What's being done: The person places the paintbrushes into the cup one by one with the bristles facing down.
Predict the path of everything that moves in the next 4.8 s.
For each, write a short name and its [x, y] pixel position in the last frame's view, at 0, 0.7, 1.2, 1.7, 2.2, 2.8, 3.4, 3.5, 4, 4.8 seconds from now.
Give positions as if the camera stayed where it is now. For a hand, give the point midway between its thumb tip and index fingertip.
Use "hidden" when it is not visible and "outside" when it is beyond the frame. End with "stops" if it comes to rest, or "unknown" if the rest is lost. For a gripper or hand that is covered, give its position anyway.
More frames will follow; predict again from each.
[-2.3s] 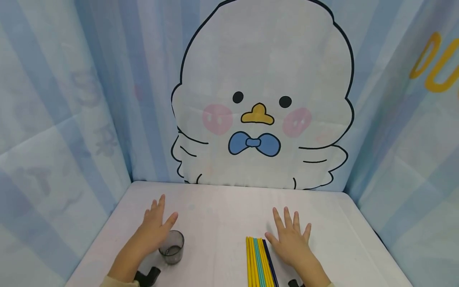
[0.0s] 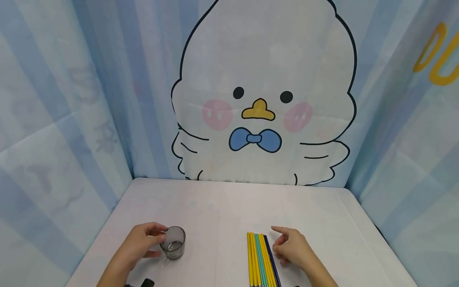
dark blue paintbrush: [273, 262] [273, 262] [275, 261] [276, 262] [275, 261] [274, 261] [274, 261] [274, 260] [272, 253] [256, 229]
right hand: [273, 237] [271, 246] [271, 243] [272, 243] [271, 241] [271, 241] [271, 240] [271, 239] [268, 229] [256, 206]

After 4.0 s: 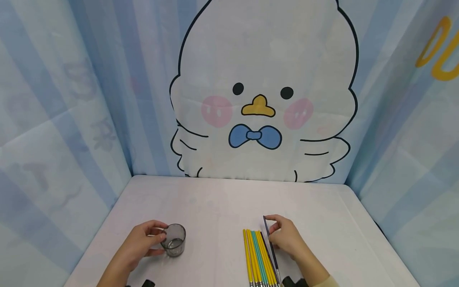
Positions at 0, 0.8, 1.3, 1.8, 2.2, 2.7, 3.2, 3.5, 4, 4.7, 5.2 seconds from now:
dark blue paintbrush: [273, 250] [256, 227] [235, 222] [214, 214] [198, 210] [180, 206] [171, 218] [168, 221] [163, 220] stops
right hand: [268, 226] [256, 203] [237, 197] [218, 191] [203, 186] [183, 185] [169, 199] [165, 205] [170, 207] [191, 206] [203, 209]

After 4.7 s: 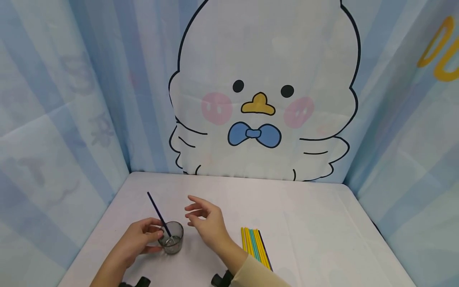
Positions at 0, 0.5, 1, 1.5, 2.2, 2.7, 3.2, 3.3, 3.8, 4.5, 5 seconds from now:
dark blue paintbrush: [268, 257] [268, 257] [268, 257] [268, 257] [268, 257] [268, 257] [267, 257] [268, 258] [270, 258] [265, 254] [255, 242]
right hand: [190, 204] [202, 207] [218, 212] [240, 219] [264, 227] [267, 240] [268, 244] [268, 243] [268, 244] [262, 237] [254, 222]

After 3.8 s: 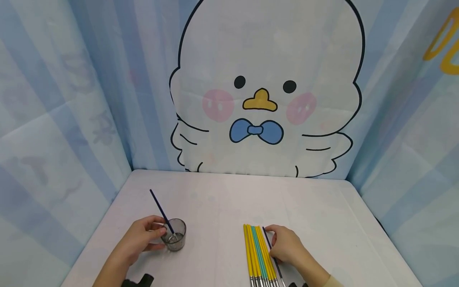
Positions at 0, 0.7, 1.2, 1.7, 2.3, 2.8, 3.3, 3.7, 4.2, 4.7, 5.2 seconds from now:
dark blue paintbrush: [273, 257] [268, 252] [258, 240] [242, 227] [221, 213] [205, 205] [190, 200] [182, 206] [180, 211] [165, 215] [165, 215]
right hand: [270, 241] [264, 234] [256, 219] [243, 205] [224, 193] [209, 186] [196, 183] [185, 189] [182, 196] [184, 198] [193, 199]

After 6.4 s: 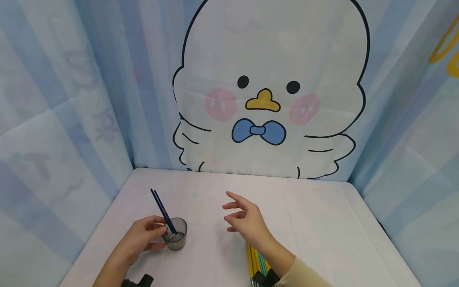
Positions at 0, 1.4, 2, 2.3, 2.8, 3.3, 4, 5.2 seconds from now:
yellow paintbrush: [266, 249] [266, 249] [266, 249] [266, 249] [266, 249] [267, 251] [272, 250] [257, 231]
right hand: [227, 203] [271, 216] [270, 229] [270, 235] [268, 242] [269, 244] [269, 245] [256, 218]

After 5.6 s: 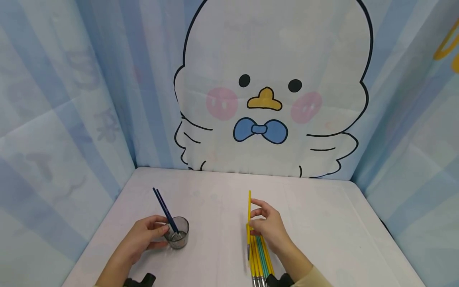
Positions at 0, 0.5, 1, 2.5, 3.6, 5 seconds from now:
yellow paintbrush: [249, 226] [236, 217] [218, 211] [188, 207] [178, 209] [178, 209]
right hand: [250, 209] [239, 200] [224, 194] [191, 195] [195, 201] [234, 211]

